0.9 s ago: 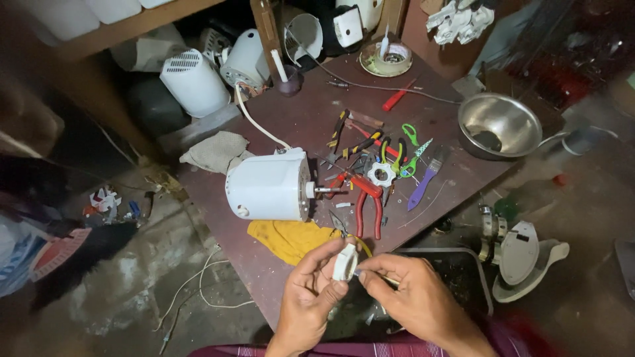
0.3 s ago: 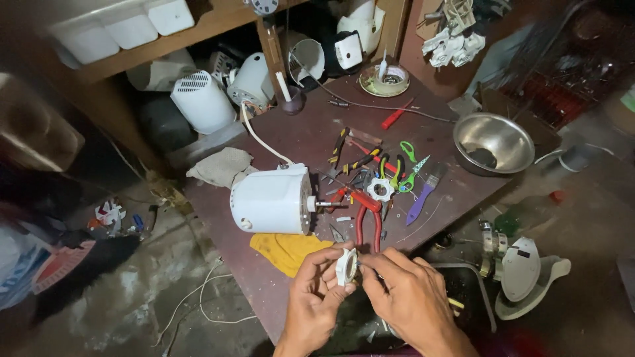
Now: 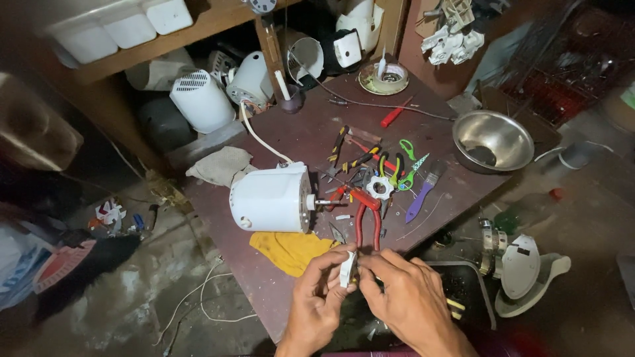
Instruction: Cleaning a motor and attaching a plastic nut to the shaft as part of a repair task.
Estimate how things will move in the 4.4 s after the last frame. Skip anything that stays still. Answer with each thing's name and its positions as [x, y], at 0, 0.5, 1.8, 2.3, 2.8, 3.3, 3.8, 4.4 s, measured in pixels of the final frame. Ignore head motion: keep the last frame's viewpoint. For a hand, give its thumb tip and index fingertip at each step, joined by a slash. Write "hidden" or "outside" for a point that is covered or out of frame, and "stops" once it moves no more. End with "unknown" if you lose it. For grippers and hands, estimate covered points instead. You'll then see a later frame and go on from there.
yellow-handled hand tool: [422, 293] [391, 287] [419, 287] [420, 290] [422, 297] [396, 277] [423, 287] [421, 290]
left hand: [347, 281]/[347, 261] [343, 288]/[349, 264] [358, 284]/[346, 249] [360, 287]/[348, 253] [360, 292]/[355, 266] [359, 287]/[346, 243] [363, 285]/[349, 245] [363, 288]/[350, 249]
right hand: [366, 273]/[362, 265] [364, 285]/[354, 287] [367, 269]/[360, 258] [369, 269]/[361, 260] [368, 283]/[363, 284] [371, 273]/[359, 272] [371, 270]/[365, 260] [371, 268]/[365, 261]

